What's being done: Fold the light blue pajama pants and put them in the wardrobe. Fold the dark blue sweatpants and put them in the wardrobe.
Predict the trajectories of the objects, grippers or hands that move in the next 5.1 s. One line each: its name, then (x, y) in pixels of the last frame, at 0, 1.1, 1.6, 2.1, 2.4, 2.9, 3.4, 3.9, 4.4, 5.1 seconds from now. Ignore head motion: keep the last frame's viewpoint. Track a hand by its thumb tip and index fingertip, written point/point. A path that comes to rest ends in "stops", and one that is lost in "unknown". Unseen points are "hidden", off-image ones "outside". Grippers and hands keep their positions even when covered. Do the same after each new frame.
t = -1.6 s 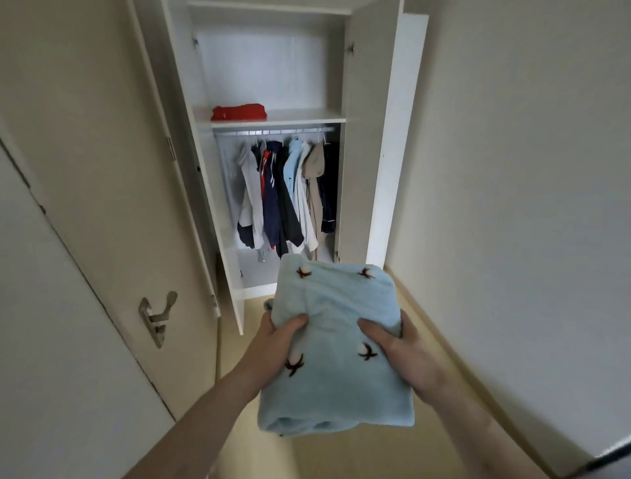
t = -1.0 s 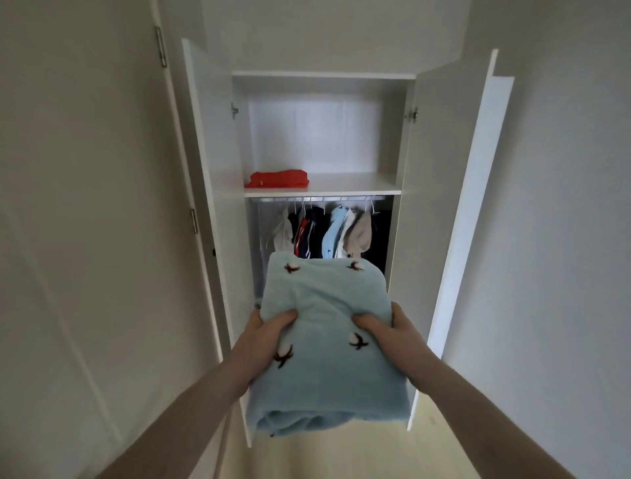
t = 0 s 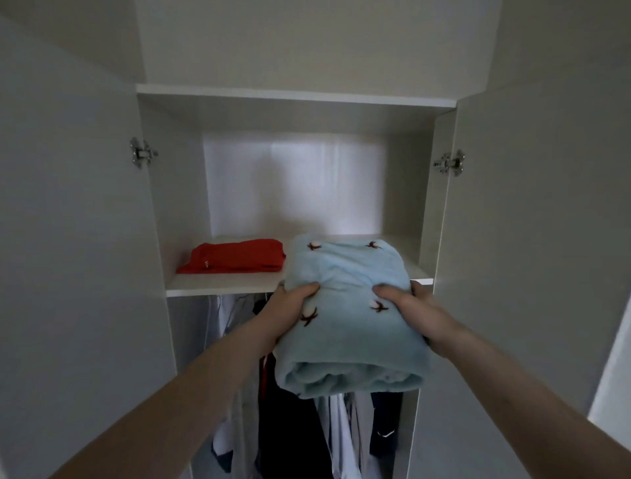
light blue pajama pants: (348, 314) (324, 248) (324, 243) (324, 243) (324, 243) hidden hidden hidden hidden hidden
left hand: (319, 281)/(317, 282) (310, 222)/(296, 232) (309, 227)/(313, 221) (368, 337)/(382, 328) outside unknown
right hand: (373, 288)/(383, 285) (327, 228)/(336, 227) (340, 239)/(347, 231) (426, 367)/(428, 338) outside unknown

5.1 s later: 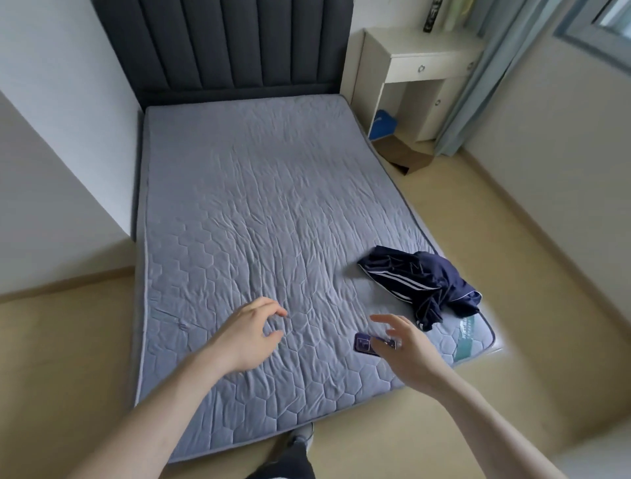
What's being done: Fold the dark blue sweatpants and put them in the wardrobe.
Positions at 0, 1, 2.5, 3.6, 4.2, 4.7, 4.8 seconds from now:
dark blue sweatpants with white stripes: (409, 281) (416, 278) (367, 265) (262, 284) (239, 134) (250, 148) (261, 197)
left hand: (280, 327)/(286, 314) (399, 306)/(399, 301) (319, 249)/(327, 255) (248, 225)/(217, 215) outside (200, 105)/(195, 99) (228, 194)/(222, 191)
right hand: (371, 339)/(367, 318) (444, 286)/(454, 278) (380, 196)/(389, 193) (329, 230)/(325, 236) outside (327, 102)/(309, 89) (330, 170)/(313, 163)

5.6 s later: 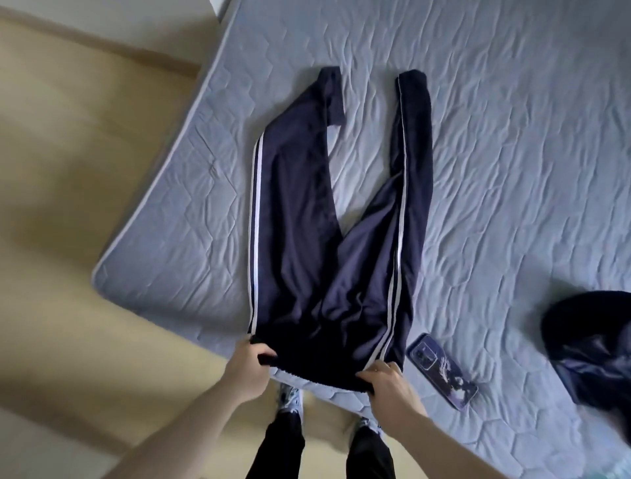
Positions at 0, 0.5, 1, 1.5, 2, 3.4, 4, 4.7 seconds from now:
dark blue sweatpants with white stripes: (333, 262) (337, 267) (366, 262) (365, 261) (360, 253) (388, 249) (385, 228) (390, 215)
left hand: (262, 365)/(278, 360) (290, 377)/(283, 339) (359, 401)/(381, 387) (336, 222)/(335, 215) (331, 165)/(334, 152) (397, 190)/(400, 171) (407, 145)/(408, 128) (403, 153)/(393, 139)
right hand: (378, 387)/(355, 365) (385, 394)/(370, 385) (448, 374)/(430, 359) (379, 282)/(390, 268) (376, 271)/(377, 279) (421, 295)/(425, 289) (407, 238)/(428, 217) (409, 237)/(434, 216)

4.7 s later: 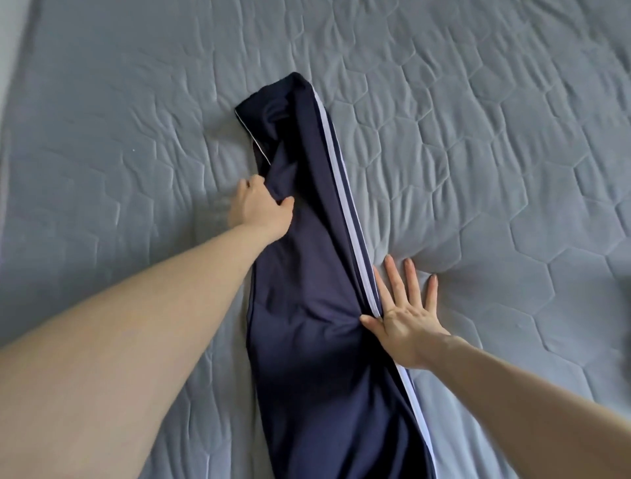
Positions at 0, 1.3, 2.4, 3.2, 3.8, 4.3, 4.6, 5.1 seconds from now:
dark blue sweatpants with white stripes: (315, 296) (328, 408) (288, 379) (319, 272) outside outside outside (360, 466)
left hand: (287, 198)/(265, 186) outside (157, 211)/(204, 248) (294, 349)/(278, 354) outside outside (314, 453)/(263, 426) (334, 477)/(312, 431)
right hand: (363, 313)/(378, 264) outside (358, 226)/(347, 236) (375, 358)/(388, 354) outside outside (416, 463)/(443, 419) (386, 440)/(391, 416)

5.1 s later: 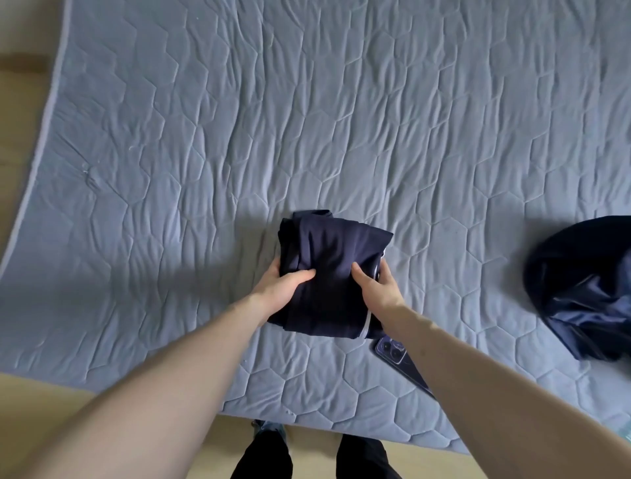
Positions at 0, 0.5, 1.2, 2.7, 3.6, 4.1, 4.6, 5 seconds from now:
dark blue sweatpants with white stripes: (330, 277) (250, 396) hidden hidden hidden hidden hidden hidden
left hand: (315, 272)/(302, 259) (174, 412)/(178, 358) unknown
right hand: (351, 263)/(357, 256) (279, 354)/(292, 326) unknown

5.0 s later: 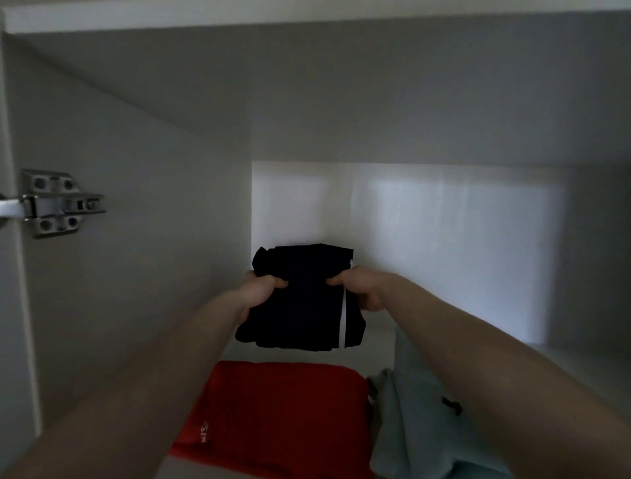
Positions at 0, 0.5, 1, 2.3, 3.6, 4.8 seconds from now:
dark blue sweatpants with white stripes: (303, 297) (313, 331) (309, 322) hidden hidden hidden
left hand: (289, 283)/(275, 279) (297, 318)/(271, 297) (328, 333)/(318, 315) unknown
right hand: (325, 283)/(327, 282) (331, 314)/(341, 314) (399, 357)/(400, 337) unknown

